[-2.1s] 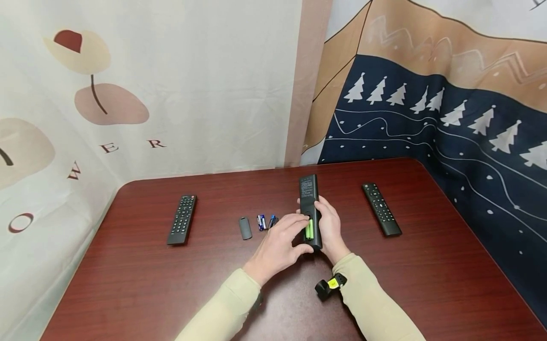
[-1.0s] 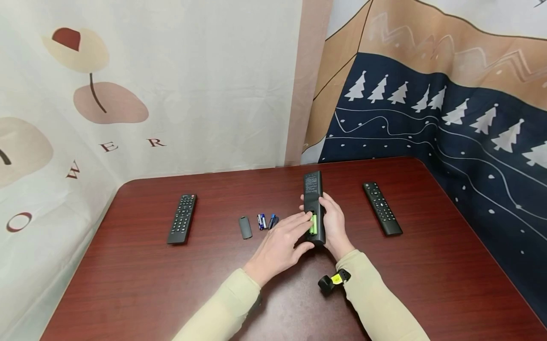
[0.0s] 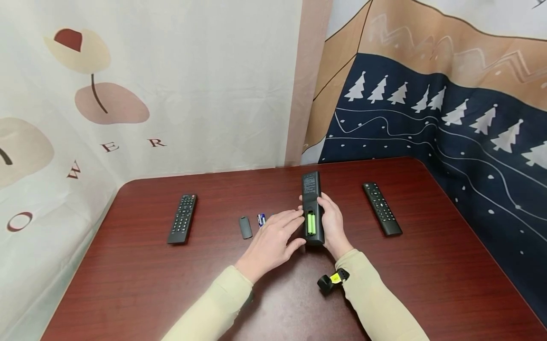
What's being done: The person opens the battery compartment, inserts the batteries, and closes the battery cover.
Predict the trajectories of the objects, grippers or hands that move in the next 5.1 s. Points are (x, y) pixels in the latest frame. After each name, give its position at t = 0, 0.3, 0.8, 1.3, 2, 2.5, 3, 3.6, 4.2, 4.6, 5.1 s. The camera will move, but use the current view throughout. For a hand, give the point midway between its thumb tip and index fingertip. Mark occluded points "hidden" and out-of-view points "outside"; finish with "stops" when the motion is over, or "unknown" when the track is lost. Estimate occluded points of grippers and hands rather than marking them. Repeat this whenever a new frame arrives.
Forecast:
dark gray battery cover: (245, 227) (245, 227) (245, 227) (245, 227) (245, 227) (248, 227) (247, 227) (249, 226) (260, 225) (270, 226) (279, 228)
left hand: (297, 230) (289, 228) (279, 225) (266, 224) (248, 226) (243, 226) (243, 227) (245, 224) (257, 225) (266, 227) (274, 228)

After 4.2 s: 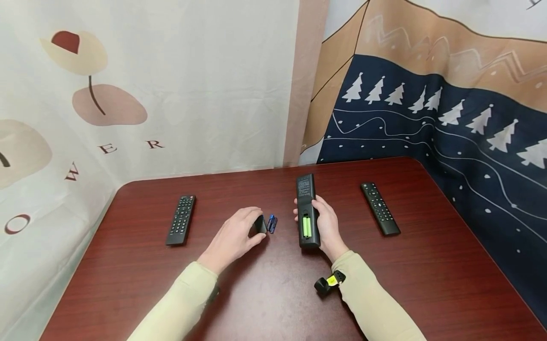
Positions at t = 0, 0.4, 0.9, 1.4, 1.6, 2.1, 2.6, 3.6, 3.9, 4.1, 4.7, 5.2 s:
dark gray battery cover: (258, 225) (268, 226) (277, 228) (285, 228) (288, 227) (295, 227) (299, 227) (304, 227) (307, 226) stops
left hand: (256, 225) (265, 228) (273, 228) (280, 229) (283, 228) (289, 229) (293, 229) (297, 230) (299, 233) stops

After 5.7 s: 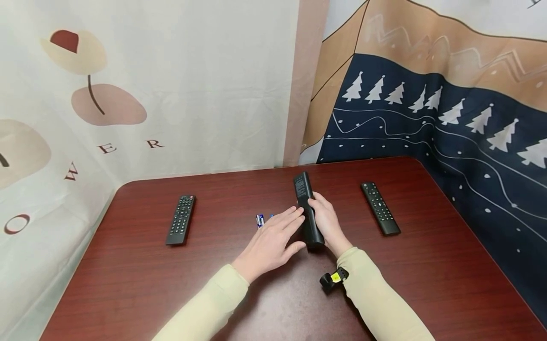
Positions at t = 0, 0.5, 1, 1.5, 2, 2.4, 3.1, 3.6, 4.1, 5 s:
black remote with white buttons: (309, 210) (312, 210) (316, 210) (321, 212) (328, 214) (332, 215) (337, 214) stops
left hand: (296, 231) (282, 226) (265, 224) (246, 221) (228, 218) (213, 216) (188, 213) (179, 213) (177, 212) (175, 209)
right hand: (299, 195) (301, 196) (305, 198) (311, 199) (318, 200) (322, 202) (327, 202) stops

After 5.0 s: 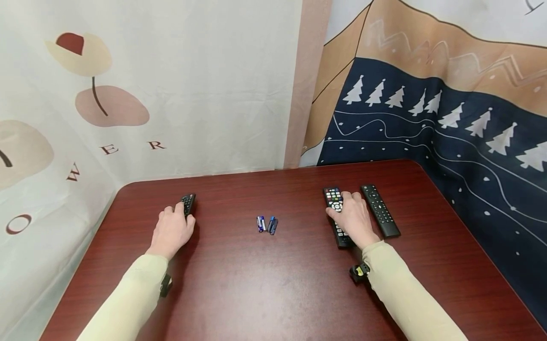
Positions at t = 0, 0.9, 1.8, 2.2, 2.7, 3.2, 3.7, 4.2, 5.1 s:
black remote with dark buttons: (186, 212) (201, 209) (226, 210) (236, 213) (245, 215) (251, 216) (257, 216) stops
left hand: (177, 210) (191, 204) (216, 197) (226, 198) (235, 200) (242, 200) (245, 201) (247, 202) (251, 203)
right hand: (329, 202) (318, 201) (302, 204) (293, 205) (282, 209) (269, 214) (257, 220) (253, 221) (253, 220)

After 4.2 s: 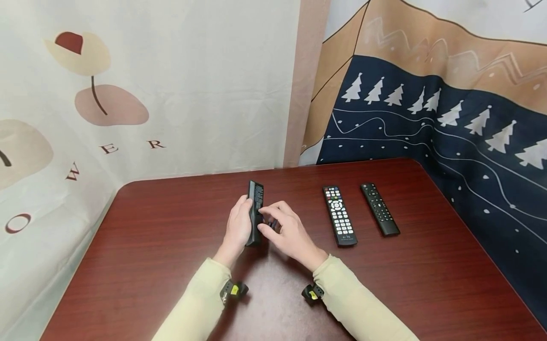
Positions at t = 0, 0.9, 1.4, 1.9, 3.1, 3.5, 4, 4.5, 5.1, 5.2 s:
black battery cover: hidden (261, 222) (262, 221) (267, 222) (288, 222) (291, 224) (292, 227) (292, 228) hidden hidden
left hand: (246, 200) (250, 201) (250, 201) (248, 200) (243, 198) (241, 197) (239, 197) stops
right hand: (252, 220) (252, 219) (255, 218) (260, 213) (278, 214) (282, 217) stops

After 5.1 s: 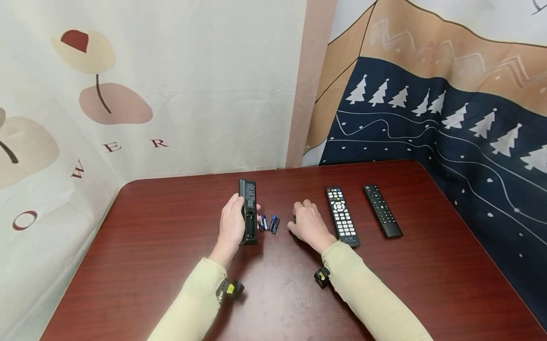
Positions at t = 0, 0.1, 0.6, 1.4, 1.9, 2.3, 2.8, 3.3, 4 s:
right hand: (286, 222) (285, 221) (274, 222) (270, 228) (272, 229) (274, 228) (269, 225) (264, 225) (259, 225)

